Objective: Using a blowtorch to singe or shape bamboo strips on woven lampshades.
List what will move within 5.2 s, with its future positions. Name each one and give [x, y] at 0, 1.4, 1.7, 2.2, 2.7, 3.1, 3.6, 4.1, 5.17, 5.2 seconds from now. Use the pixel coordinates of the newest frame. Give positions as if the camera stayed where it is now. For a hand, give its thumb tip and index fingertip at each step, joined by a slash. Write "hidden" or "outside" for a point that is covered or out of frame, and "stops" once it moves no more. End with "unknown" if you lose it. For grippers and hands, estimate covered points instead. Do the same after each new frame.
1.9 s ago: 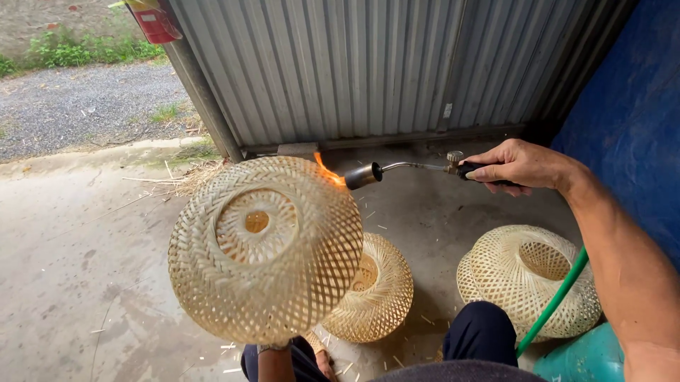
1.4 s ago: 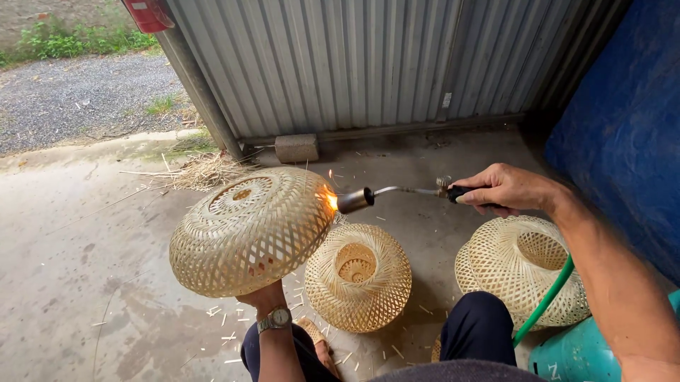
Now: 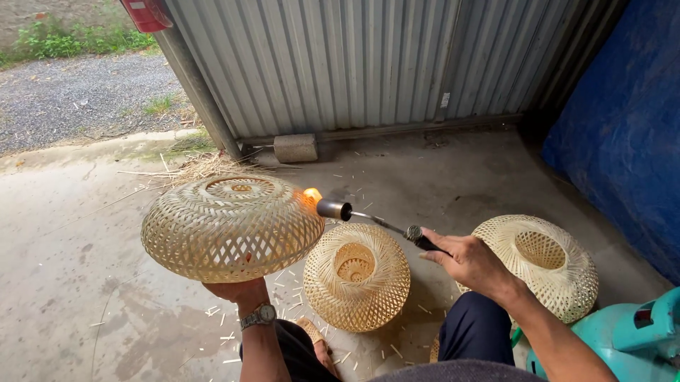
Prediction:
gas blowtorch: [395, 228] [391, 244] [395, 231] [388, 205] [386, 172] [398, 170] [395, 178] [401, 175] [422, 175] [426, 176]
woven bamboo lampshade: [233, 228] [227, 220] [221, 230] [236, 238] [265, 237] [275, 249] [280, 250] [283, 257] [275, 268] [275, 270]
left hand: [196, 268]/[204, 236] [191, 268]/[205, 236] [196, 285]/[214, 254] [212, 327]/[234, 298] [214, 337]/[244, 310] [214, 291]/[243, 274] [222, 263]/[242, 251] [225, 261]/[240, 246] [238, 260]/[239, 240] [236, 261]/[239, 241]
right hand: [426, 258]/[421, 229] [424, 276]/[418, 242] [425, 261]/[423, 233] [418, 233]/[416, 207] [418, 199]/[414, 177] [429, 192]/[425, 172] [430, 204]/[423, 182] [439, 195]/[431, 176] [464, 185]/[458, 169] [466, 184]/[459, 170]

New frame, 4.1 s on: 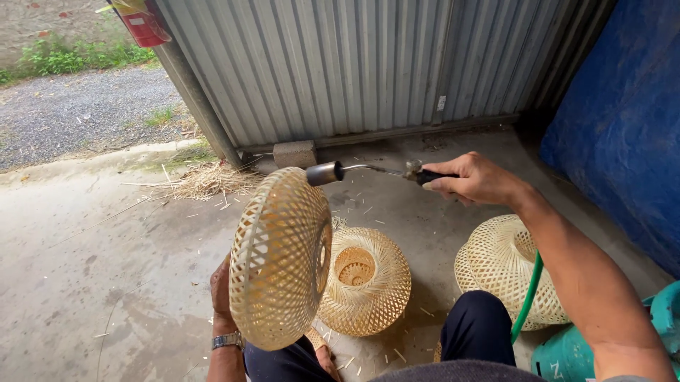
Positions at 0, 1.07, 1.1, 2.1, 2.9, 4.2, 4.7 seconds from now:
gas blowtorch: [393, 172] [413, 171] [417, 172] [424, 215] [399, 195] [380, 202] [369, 203]
woven bamboo lampshade: [280, 258] [273, 268] [272, 271] [251, 243] [252, 245] [252, 235] [266, 233]
left hand: [223, 263]/[238, 248] [235, 261]/[236, 241] [233, 262]/[236, 242] [220, 279]/[237, 253] [211, 285]/[226, 255] [222, 287]/[243, 263] [222, 274]/[237, 257]
right hand: [430, 190]/[422, 172] [455, 180]/[449, 164] [456, 179]/[450, 165] [460, 229]/[452, 217] [433, 212]/[427, 197] [414, 217]/[409, 201] [414, 218]/[400, 199]

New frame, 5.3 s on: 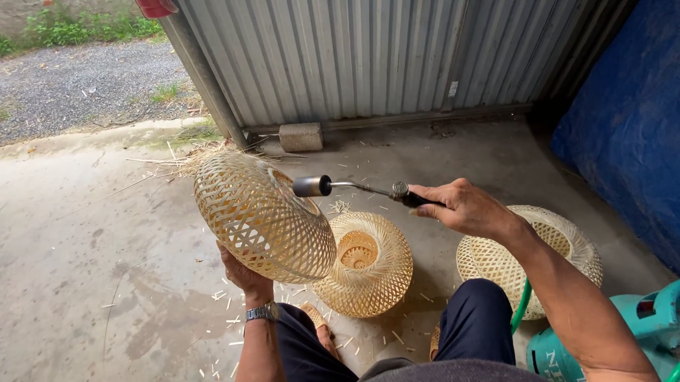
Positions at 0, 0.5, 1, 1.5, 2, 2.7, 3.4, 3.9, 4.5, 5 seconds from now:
gas blowtorch: [378, 191] [401, 247] [402, 244] [406, 247] [410, 238] [411, 239] [411, 233] [399, 212] [369, 141] [367, 149]
woven bamboo lampshade: [265, 216] [231, 201] [248, 188] [247, 184] [264, 185] [270, 188] [269, 188] [266, 198] [259, 224] [225, 260]
left hand: [219, 251]/[226, 231] [187, 244]/[202, 219] [187, 226]/[217, 203] [189, 215]/[223, 193] [193, 205]/[230, 196] [198, 204]/[236, 196] [207, 201]/[240, 196] [216, 211]/[234, 203] [201, 239]/[221, 237] [162, 266]/[187, 256]
right hand: [420, 217]/[410, 195] [442, 264]/[433, 246] [441, 264]/[433, 243] [446, 267]/[439, 246] [449, 265]/[441, 247] [450, 266]/[441, 245] [448, 264]/[441, 242] [439, 242]/[429, 220] [416, 158]/[402, 141] [408, 161]/[403, 149]

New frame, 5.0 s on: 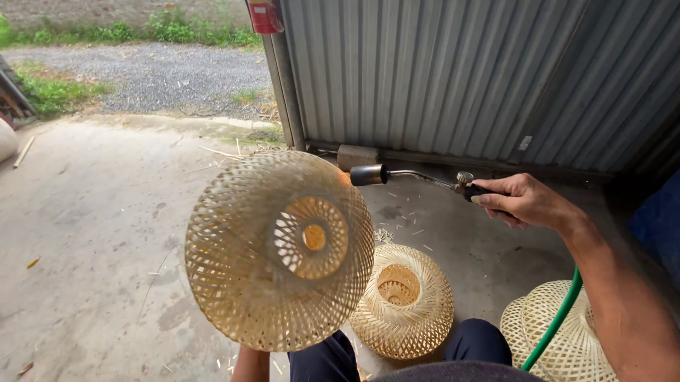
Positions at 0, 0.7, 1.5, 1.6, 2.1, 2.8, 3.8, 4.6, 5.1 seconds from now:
gas blowtorch: [438, 180] [405, 214] [408, 190] [408, 201] [412, 235] [377, 229] [242, 257] hidden hidden
woven bamboo lampshade: [279, 250] [265, 244] [274, 250] [259, 244] [239, 234] [239, 235] [218, 297] outside outside
left hand: [227, 240]/[249, 237] [203, 300]/[226, 291] [194, 298]/[217, 286] [195, 290]/[218, 277] [209, 265]/[227, 254] [199, 257]/[221, 259] [264, 306]/[241, 313] outside outside
right hand: [479, 200]/[473, 187] [440, 235]/[432, 215] [450, 203]/[438, 193] [447, 213]/[438, 202] [453, 249]/[443, 236] [422, 245]/[407, 230] [286, 263]/[273, 243] unknown

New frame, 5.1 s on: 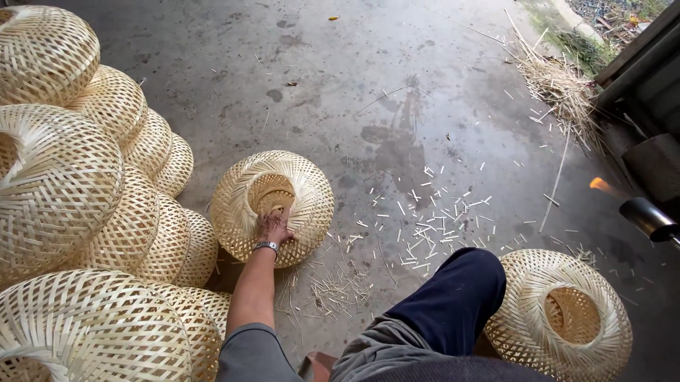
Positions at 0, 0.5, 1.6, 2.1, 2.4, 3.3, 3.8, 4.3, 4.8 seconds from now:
woven bamboo lampshade: outside outside outside outside outside outside outside [646, 324] [676, 332]
left hand: [298, 240]/[288, 202] [286, 229]/[275, 193] [567, 380]/[592, 372] outside outside outside [571, 340]/[623, 315] [543, 328]/[582, 305] [559, 333]/[599, 308]

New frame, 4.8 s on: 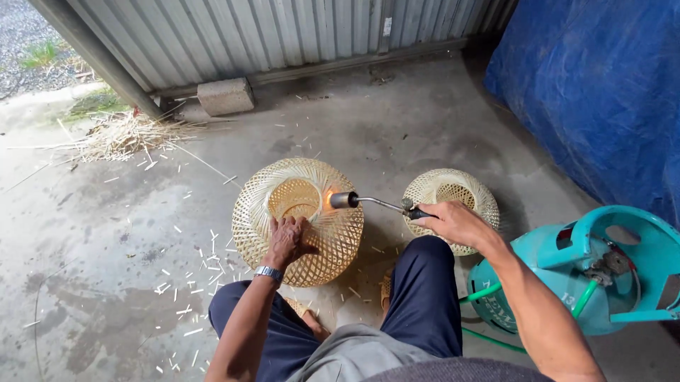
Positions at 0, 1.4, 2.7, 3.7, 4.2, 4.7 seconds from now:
gas blowtorch: [391, 206] [350, 151] [293, 146] [333, 177] [336, 179] [332, 182]
left hand: [317, 254]/[302, 220] [284, 264]/[235, 258] [288, 260]/[238, 258] [357, 204]/[344, 176] [363, 203]/[357, 191] [360, 210]/[342, 181]
right hand: [418, 222]/[417, 209] [370, 154]/[385, 157] [311, 144]/[325, 141] [360, 213]/[365, 205] stops

